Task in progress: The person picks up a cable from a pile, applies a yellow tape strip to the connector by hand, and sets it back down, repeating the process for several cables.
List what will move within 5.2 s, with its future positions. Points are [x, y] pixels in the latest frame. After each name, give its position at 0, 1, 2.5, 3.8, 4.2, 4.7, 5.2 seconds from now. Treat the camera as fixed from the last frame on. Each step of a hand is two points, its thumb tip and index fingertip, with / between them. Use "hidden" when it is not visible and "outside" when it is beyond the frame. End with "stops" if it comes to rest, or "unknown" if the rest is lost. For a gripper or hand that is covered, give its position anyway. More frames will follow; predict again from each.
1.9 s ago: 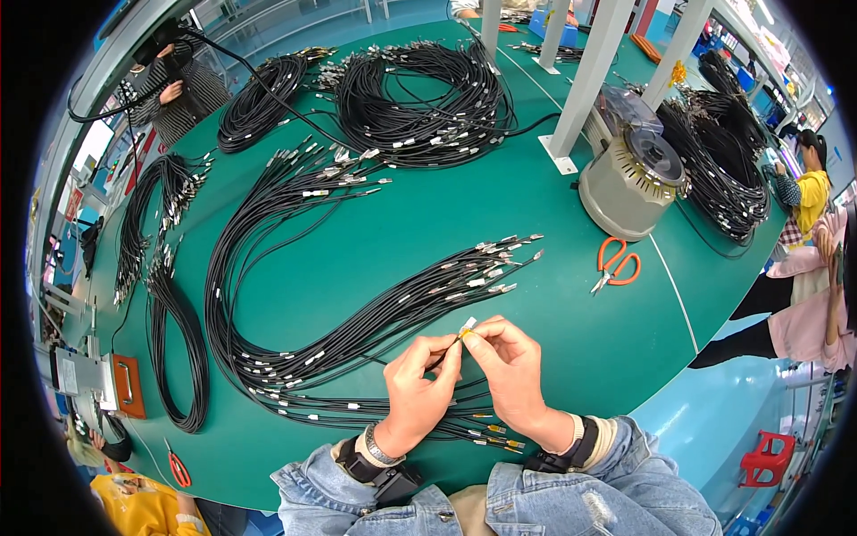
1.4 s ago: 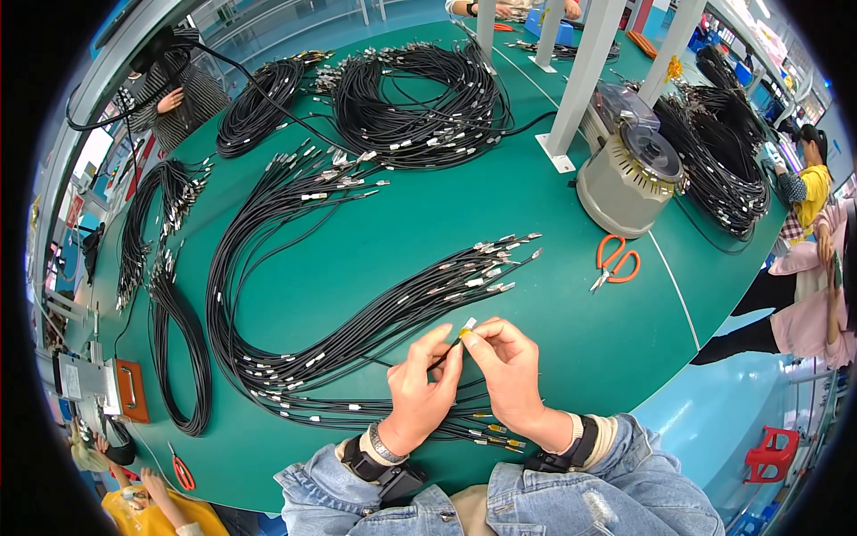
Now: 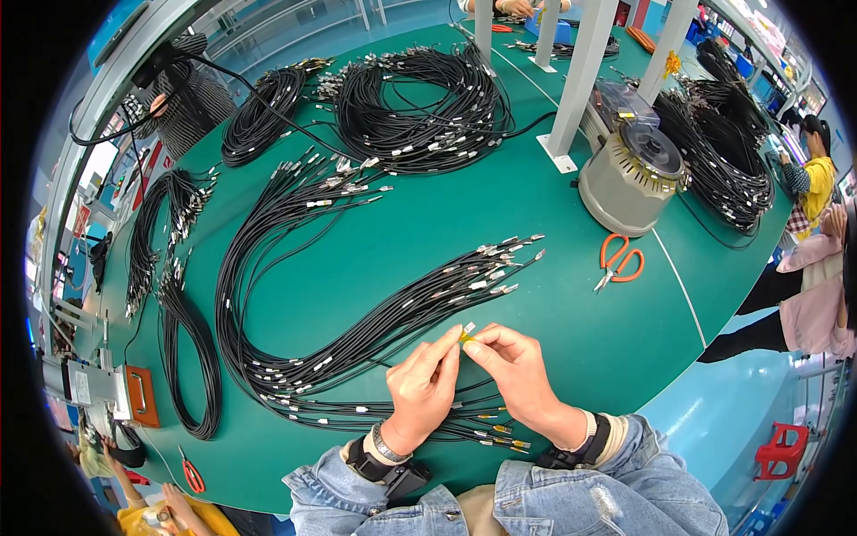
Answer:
black cable with metal connector: [467, 330] [468, 339] [479, 346] [537, 384] stops
black cable with metal connector: hidden hidden hidden [521, 306] [522, 339] [525, 344] [514, 351]
yellow tape strip: [463, 338] [464, 341] [478, 347] [535, 385] stops
left hand: [453, 346]/[454, 326] [452, 350]/[451, 352] [470, 353]/[471, 351] [452, 327]/[447, 323] [469, 363]/[464, 358] [512, 359]/[506, 354] [503, 362]/[500, 357]
right hand: [471, 348]/[468, 349] [470, 347]/[465, 351] [486, 340]/[474, 337] [540, 308]/[533, 301] [528, 336]/[518, 332] [546, 316]/[535, 320] [704, 175]/[697, 173]

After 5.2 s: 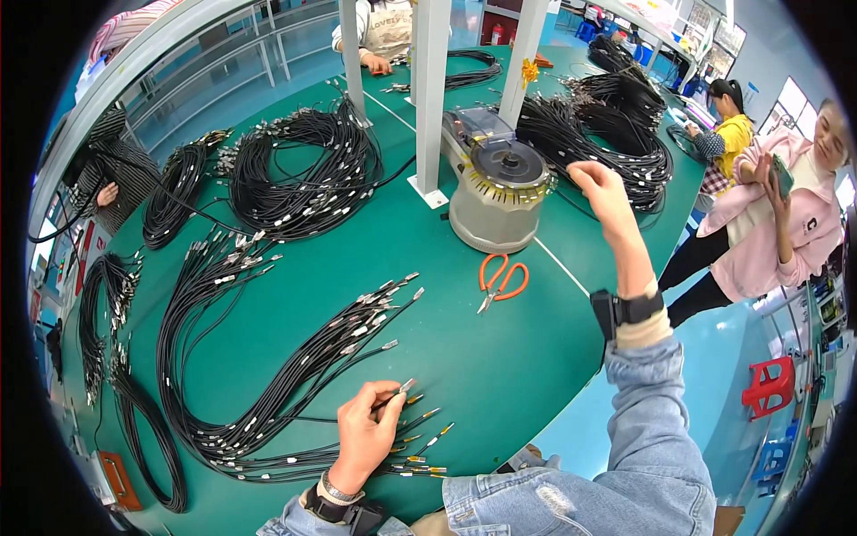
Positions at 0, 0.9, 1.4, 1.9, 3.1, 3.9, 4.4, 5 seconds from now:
black cable with metal connector: [407, 386] [396, 370] [379, 364] stops
yellow tape strip: hidden [545, 166] [380, 379] stops
left hand: [400, 398]/[395, 393] [390, 386]/[385, 381] [379, 384]/[374, 377] stops
right hand: [574, 172]/[568, 172] [547, 161]/[545, 164] [385, 384]/[384, 384] [386, 377]/[385, 378] [385, 380]/[383, 378] stops

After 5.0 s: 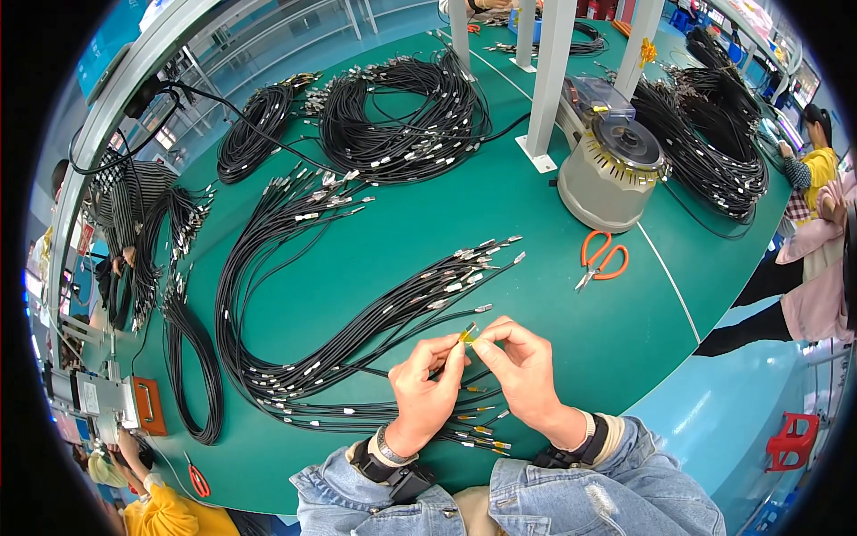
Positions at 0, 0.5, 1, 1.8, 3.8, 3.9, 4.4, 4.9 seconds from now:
black cable with metal connector: [469, 331] [478, 335] [477, 336] [482, 337] [475, 338] [475, 338] [472, 345] [471, 349]
left hand: [459, 346]/[457, 339] [464, 350]/[460, 347] [466, 351]/[462, 350] [468, 354]/[463, 352] [463, 350]/[462, 352] [463, 349]/[463, 352] [456, 352]/[465, 365] [458, 352]/[467, 374]

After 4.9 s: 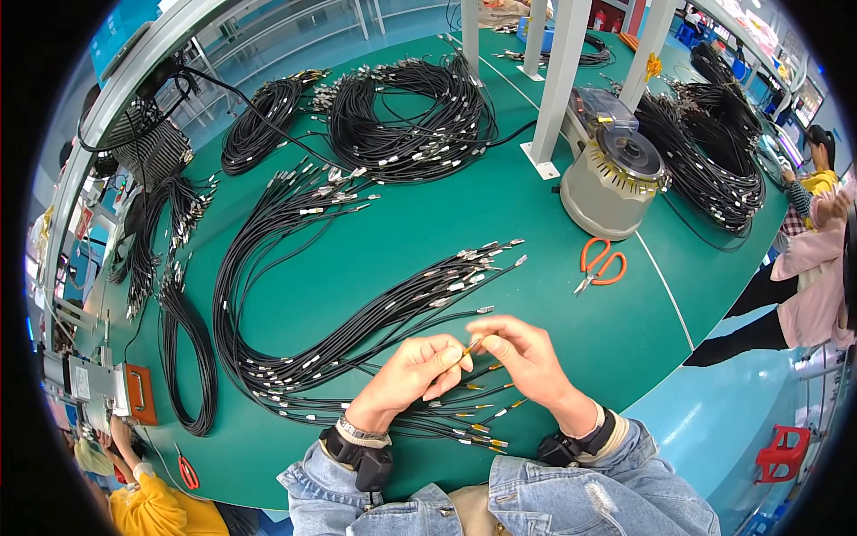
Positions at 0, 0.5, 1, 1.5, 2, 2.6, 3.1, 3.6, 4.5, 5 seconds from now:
black cable with metal connector: [474, 346] [481, 346] [512, 388] [512, 383] [512, 383] [512, 383] [512, 383] hidden hidden hidden
black cable with metal connector: [485, 310] [485, 310] [485, 310] [489, 317] [492, 332] [480, 333] [479, 331] [466, 320] [469, 325] [472, 325]
yellow tape strip: [470, 350] [480, 348] [510, 389] [508, 384] [508, 384] [508, 384] [508, 384] hidden hidden hidden
yellow tape strip: hidden hidden hidden hidden hidden hidden [671, 155] [480, 330] [466, 333] [468, 333]
left hand: [460, 349]/[468, 371] [480, 354]/[477, 347] [438, 336]/[435, 321] [451, 336]/[445, 333] [477, 347]/[474, 345] [469, 345]/[465, 345] [467, 345]/[463, 342] [458, 340]/[456, 333] stops
right hand: [480, 346]/[473, 339] [489, 345]/[481, 340] [517, 369]/[513, 365] [498, 312]/[491, 313] [506, 314]/[496, 323] [677, 168]/[672, 172] [674, 161]/[672, 163] [488, 334]/[487, 334] [472, 337]/[468, 339] [472, 340]/[468, 340]

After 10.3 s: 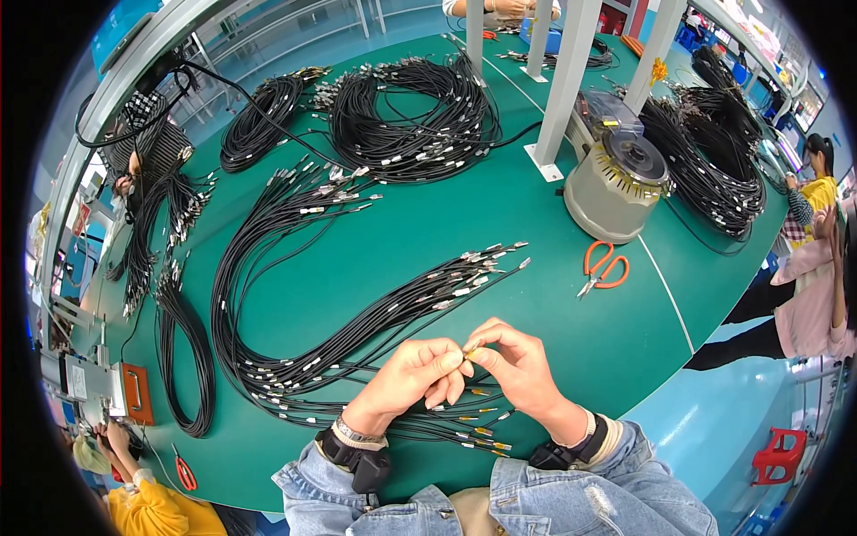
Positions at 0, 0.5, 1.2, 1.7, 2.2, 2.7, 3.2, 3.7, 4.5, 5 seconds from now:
black cable with metal connector: [473, 351] [483, 350] [490, 343] [500, 369] [500, 369] [500, 369] [500, 369] [500, 369] [500, 369] hidden
black cable with metal connector: [524, 264] [524, 264] [524, 264] [524, 264] [521, 263] [493, 336] [478, 327] [472, 336] [469, 325] [457, 320]
yellow tape strip: [470, 354] [481, 350] [491, 343] [498, 369] [498, 369] [498, 369] [498, 369] [498, 369] [498, 369] hidden
yellow tape strip: hidden hidden hidden hidden hidden hidden hidden hidden [669, 183] [455, 335]
left hand: [458, 352]/[467, 376] [469, 349]/[477, 369] [465, 347]/[468, 345] [391, 341]/[385, 332] [395, 346]/[388, 341] [464, 356]/[458, 348] [462, 347]/[461, 344] [455, 347]/[456, 339] [456, 338]/[453, 334] [447, 341]/[443, 338]
right hand: [473, 353]/[469, 351] [492, 340]/[478, 338] [500, 335]/[493, 338] [502, 317]/[500, 313] [467, 302]/[469, 293] [487, 345]/[486, 339] [480, 318]/[475, 319] [684, 188]/[676, 185] [669, 181]/[667, 186] [462, 342]/[462, 343]

